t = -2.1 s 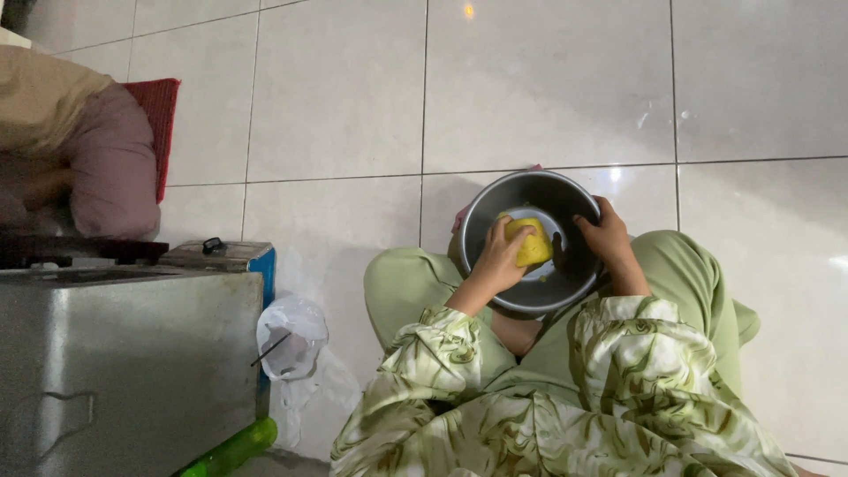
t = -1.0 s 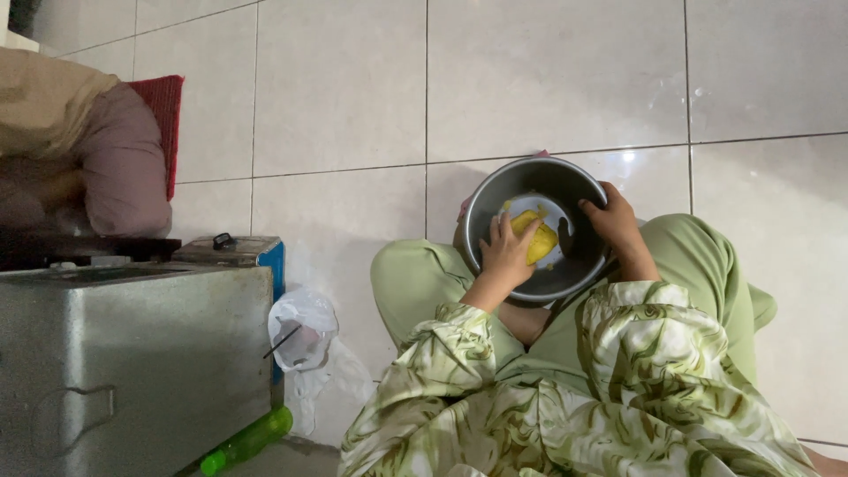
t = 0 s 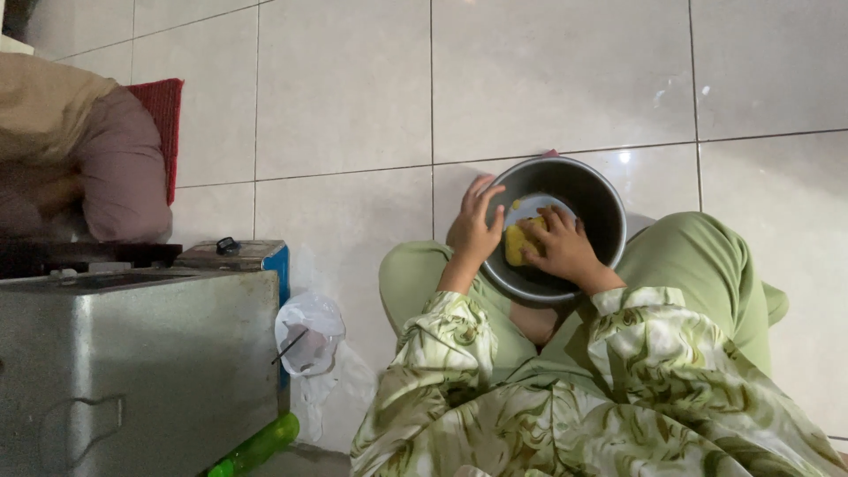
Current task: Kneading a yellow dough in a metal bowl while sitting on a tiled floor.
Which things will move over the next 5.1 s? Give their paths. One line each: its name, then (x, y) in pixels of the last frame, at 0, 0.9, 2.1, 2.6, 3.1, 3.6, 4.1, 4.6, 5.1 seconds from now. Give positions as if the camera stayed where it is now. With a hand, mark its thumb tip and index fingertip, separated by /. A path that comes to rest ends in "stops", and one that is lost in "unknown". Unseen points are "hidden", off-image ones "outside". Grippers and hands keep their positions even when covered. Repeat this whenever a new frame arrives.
yellow dough: (526, 241) (532, 217) (536, 226) (541, 217) (525, 240) (535, 225) (536, 203) (523, 241) (539, 199)
left hand: (500, 208)/(503, 188) (488, 205)/(491, 183) (490, 209)/(494, 183) (489, 210)/(493, 184) (493, 208)/(495, 182) (493, 204)/(495, 180) (494, 209)/(495, 183) (488, 208)/(487, 184) (495, 209)/(494, 181)
right hand: (526, 254)/(525, 226) (530, 246)/(532, 204) (531, 252)/(526, 207) (543, 250)/(537, 210) (514, 266)/(525, 215) (536, 253)/(538, 203) (530, 218)/(549, 175) (531, 253)/(504, 225) (542, 226)/(547, 175)

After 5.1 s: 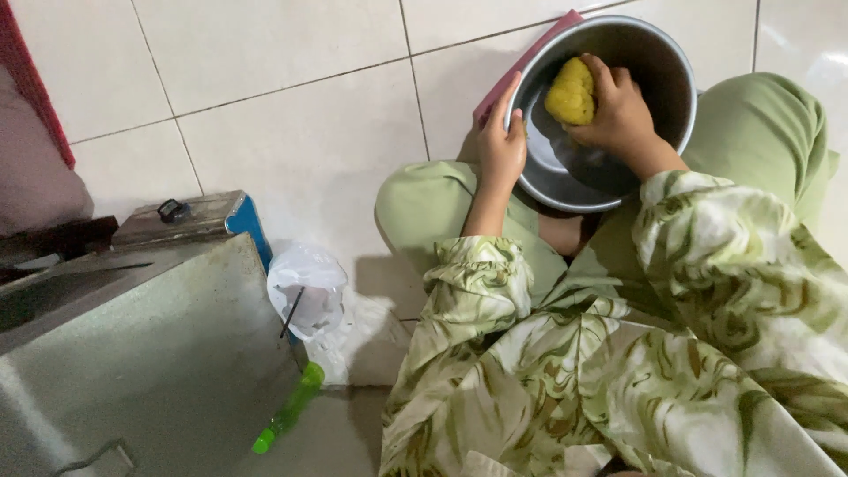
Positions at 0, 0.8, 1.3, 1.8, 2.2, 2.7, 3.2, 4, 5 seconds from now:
yellow dough: (572, 93) (588, 112) (569, 124) (578, 146) (559, 122) (593, 135) (581, 118) (600, 114) (593, 124)
metal bowl: (600, 114) (604, 118) (606, 125) (602, 129) (602, 128) (606, 133) (583, 122) stops
left hand: (519, 117)/(517, 78) (520, 120)/(519, 81) (525, 109)/(523, 72) (518, 121)/(516, 82) (518, 122)/(516, 83) (605, 147)/(630, 107) (588, 152)/(608, 103) (602, 147)/(636, 104) (600, 155)/(632, 130)
right hand: (575, 127)/(585, 56) (582, 148)/(570, 113) (556, 153)/(569, 93) (578, 190)/(574, 127) (545, 143)/(550, 102) (664, 86)/(666, 68) (648, 83)/(657, 54) stops

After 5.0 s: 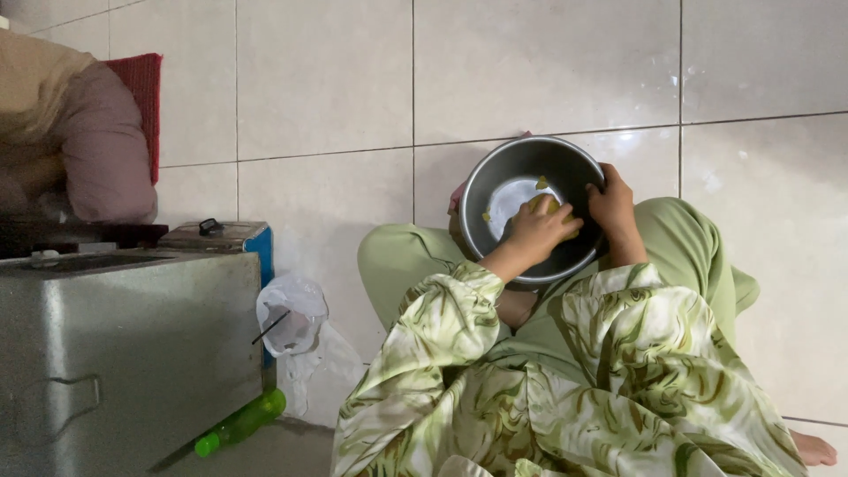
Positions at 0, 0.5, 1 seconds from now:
yellow dough: (543, 215) (531, 198) (535, 208)
left hand: (548, 241)/(573, 224) (531, 215)/(533, 184) (525, 227)/(517, 190)

